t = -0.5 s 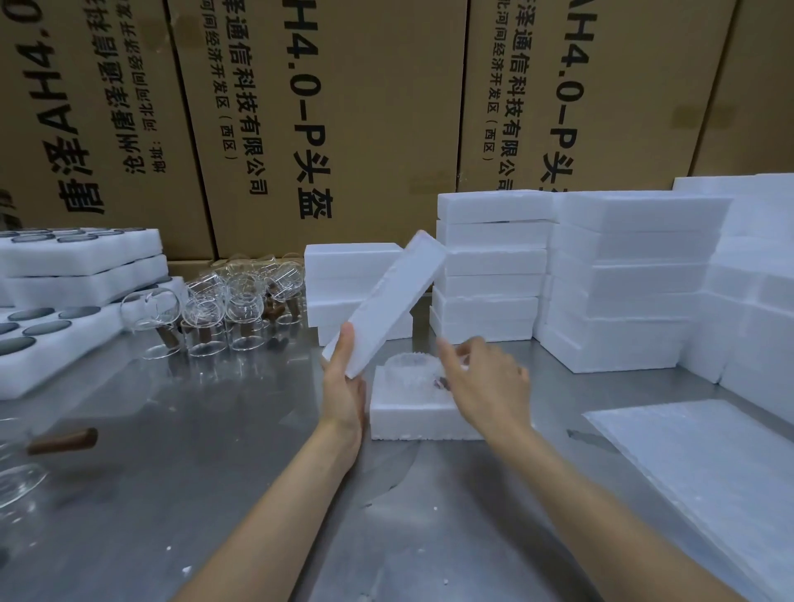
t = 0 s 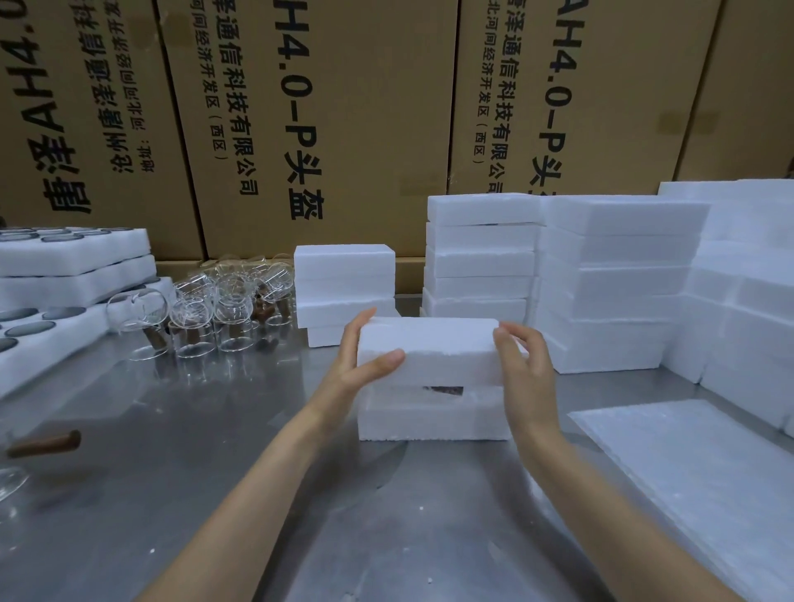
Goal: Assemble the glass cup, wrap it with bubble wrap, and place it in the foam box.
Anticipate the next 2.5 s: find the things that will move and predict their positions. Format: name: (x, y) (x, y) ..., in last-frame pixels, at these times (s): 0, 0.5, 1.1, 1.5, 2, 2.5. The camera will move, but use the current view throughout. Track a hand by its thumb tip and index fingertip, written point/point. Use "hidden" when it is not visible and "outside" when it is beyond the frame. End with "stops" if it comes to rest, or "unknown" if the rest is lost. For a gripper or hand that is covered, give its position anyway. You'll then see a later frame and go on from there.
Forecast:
white foam box lid: (431, 350) (427, 369) (428, 366) (461, 348) (487, 330) (493, 325)
white foam box base: (432, 416) (432, 416) (432, 419) (468, 389) (488, 364) (498, 358)
left hand: (402, 356)/(383, 304) (405, 365)/(375, 320) (404, 364)/(378, 330) (453, 377)/(404, 321) (473, 370)/(415, 316) (476, 371)/(429, 318)
right hand: (499, 328)/(496, 322) (487, 359)/(494, 343) (484, 354)/(475, 360) (490, 343)/(494, 360) (517, 331)/(517, 324) (523, 335)/(520, 315)

